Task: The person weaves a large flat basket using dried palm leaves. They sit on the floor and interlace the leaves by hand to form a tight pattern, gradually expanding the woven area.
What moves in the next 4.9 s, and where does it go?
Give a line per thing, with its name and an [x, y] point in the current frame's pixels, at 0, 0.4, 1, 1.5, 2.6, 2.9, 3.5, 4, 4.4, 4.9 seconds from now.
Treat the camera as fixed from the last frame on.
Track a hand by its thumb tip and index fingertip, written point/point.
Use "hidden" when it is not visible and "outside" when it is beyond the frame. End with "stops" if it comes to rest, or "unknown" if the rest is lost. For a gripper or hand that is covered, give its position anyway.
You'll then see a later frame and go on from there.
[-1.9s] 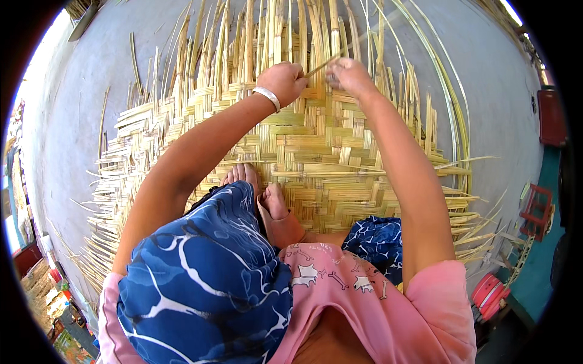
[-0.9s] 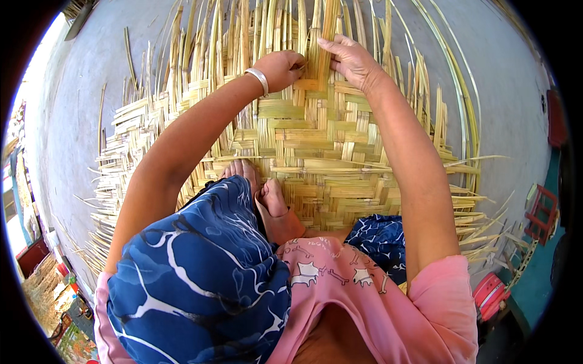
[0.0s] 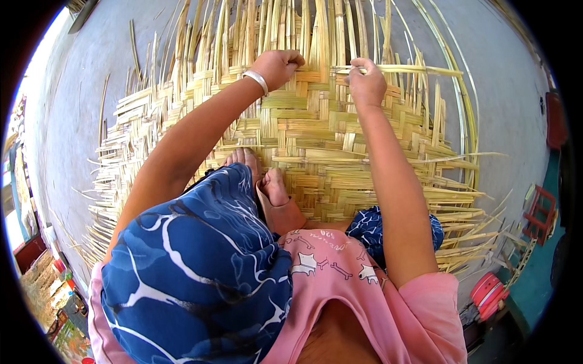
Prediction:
flat dried palm strip: [341, 69] [353, 72] [378, 56] [363, 39] [362, 41] [355, 40] [362, 60] [383, 74] [375, 80] [409, 85]
left hand: [295, 66]/[299, 61] [330, 66]/[332, 57] [352, 66]/[342, 66] [345, 60]/[337, 62] [344, 60]/[337, 63] [342, 57]/[335, 61] [348, 64]/[342, 63] [342, 64]/[341, 59] [335, 81]/[334, 73] [383, 87]/[386, 77]
right hand: [356, 69]/[352, 64] [371, 74]/[367, 67] [391, 55]/[385, 51] [369, 51]/[371, 47] [379, 59]/[385, 57] [368, 52]/[370, 39] [374, 44]/[372, 47] [387, 70]/[387, 69] [385, 76]/[386, 77] [415, 86]/[412, 80]

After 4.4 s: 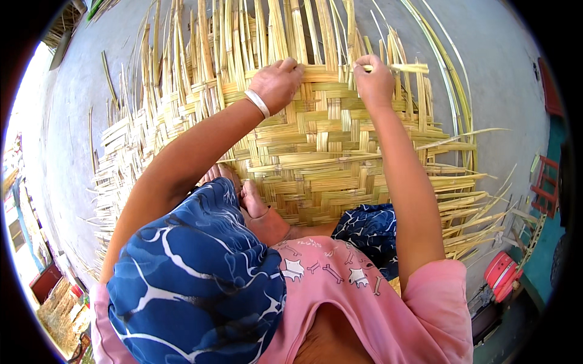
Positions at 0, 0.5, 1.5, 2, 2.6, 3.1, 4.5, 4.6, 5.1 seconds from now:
flat dried palm strip: [337, 71] [377, 69] [358, 36] [367, 66] [276, 86] stops
long tapered palm strips: [366, 157] [366, 157] [366, 157] [366, 157] [366, 157] [387, 140] [225, 132] [227, 135] [245, 121]
left hand: [301, 78]/[299, 70] [354, 76]/[357, 64] [356, 53]/[347, 51] [356, 64]/[355, 62] [356, 112]/[355, 90] [327, 160]/[323, 149] [248, 159]/[252, 153] [247, 162]/[256, 151] [235, 149]/[237, 143]
right hand: [356, 63]/[358, 64] [391, 69]/[387, 63] [376, 45]/[379, 40] [375, 50]/[377, 45] [407, 80]/[422, 62] [373, 164]/[366, 163] [434, 33]/[420, 25] outside [280, 147]/[276, 139]

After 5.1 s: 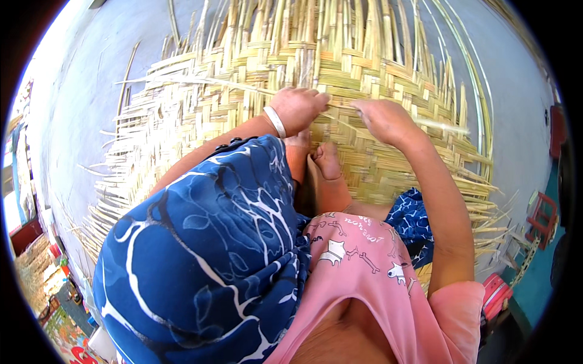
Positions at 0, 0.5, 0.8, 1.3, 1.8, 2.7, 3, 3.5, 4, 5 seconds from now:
long tapered palm strips: [305, 96] [377, 105] [383, 107] [370, 108] [371, 113] [281, 1] outside [281, 1] [265, 3] [278, 10]
left hand: [319, 109]/[320, 105] [331, 120]/[321, 128] [338, 111]/[327, 120] [340, 91]/[339, 82] [360, 114]/[340, 114] [270, 12]/[266, 14] [277, 10]/[278, 12] [280, 16]/[273, 15] [268, 5]/[266, 9] [282, 12]/[291, 16]
right hand: [366, 117]/[359, 111] [388, 111]/[376, 107] [392, 111]/[386, 107] [397, 109]/[389, 108] [405, 113]/[399, 114] [392, 39]/[384, 39] [355, 31]/[352, 32] [326, 14]/[329, 22] [330, 17]/[327, 21] [326, 21]/[332, 22]

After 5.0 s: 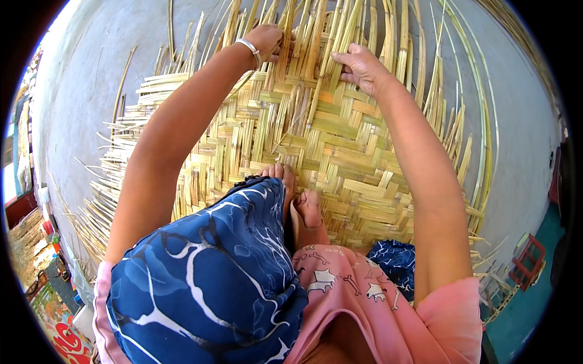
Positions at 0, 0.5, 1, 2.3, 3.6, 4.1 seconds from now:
long tapered palm strips: [278, 32] [269, 30] [266, 30] [303, 47] [300, 57] [298, 60]
left hand: [282, 33]/[293, 37] [275, 36]/[277, 39] [276, 38]/[279, 40] [278, 49]/[270, 49] [270, 52]/[269, 45] [266, 56]/[264, 51]
right hand: [330, 52]/[337, 52] [366, 21]/[338, 33] [365, 29]/[345, 39] [359, 41]/[354, 43] [371, 66]/[370, 70] [374, 76]/[362, 80]

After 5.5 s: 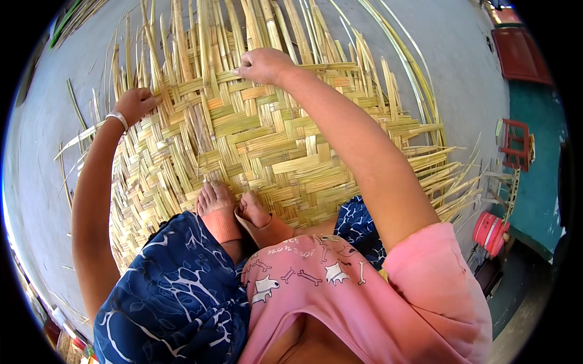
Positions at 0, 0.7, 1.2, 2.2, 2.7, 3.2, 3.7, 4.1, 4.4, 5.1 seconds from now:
long tapered palm strips: [200, 85] [186, 88] [186, 88] [185, 78] [183, 85] [193, 95] [214, 88] [239, 74] [230, 62] [223, 62]
left hand: [158, 100]/[149, 106] [162, 100]/[155, 98] [161, 94]/[155, 102] [153, 82]/[148, 80] [160, 91]/[146, 100] [168, 101]/[160, 96] [202, 92]/[202, 84] [241, 76]/[233, 76] [234, 67]/[226, 72] [227, 67]/[221, 73]
right hand: [238, 73]/[251, 73] [244, 67]/[256, 63] [229, 78]/[242, 69] [225, 73]/[240, 67] [226, 74]/[240, 68] [228, 83]/[243, 77] [257, 80]/[262, 75] [264, 62]/[259, 57] [259, 45]/[258, 44] [252, 46]/[261, 44]

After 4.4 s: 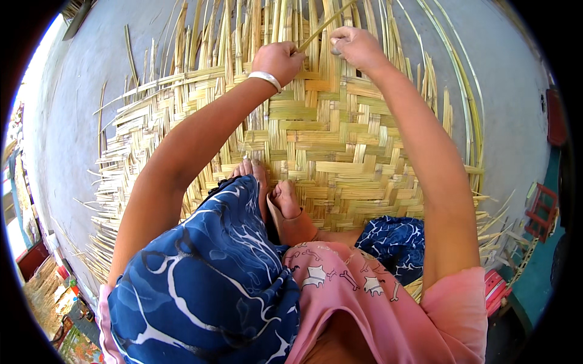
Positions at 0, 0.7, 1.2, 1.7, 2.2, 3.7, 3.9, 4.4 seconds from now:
long tapered palm strips: [301, 49] [294, 47] [292, 47] [288, 48] [287, 45] [303, 64] stops
left hand: [304, 54]/[294, 58] [297, 53]/[289, 57] [294, 53]/[290, 58] [292, 52]/[287, 58] [294, 49]/[290, 57] [303, 64]/[301, 59] [302, 62]/[299, 58] [296, 71]/[294, 57]
right hand: [334, 40]/[332, 39] [325, 40]/[333, 40] [312, 33]/[325, 29] [309, 31]/[317, 26] [313, 24]/[307, 26] [357, 61]/[353, 54] [352, 64]/[347, 54] [354, 52]/[352, 46]

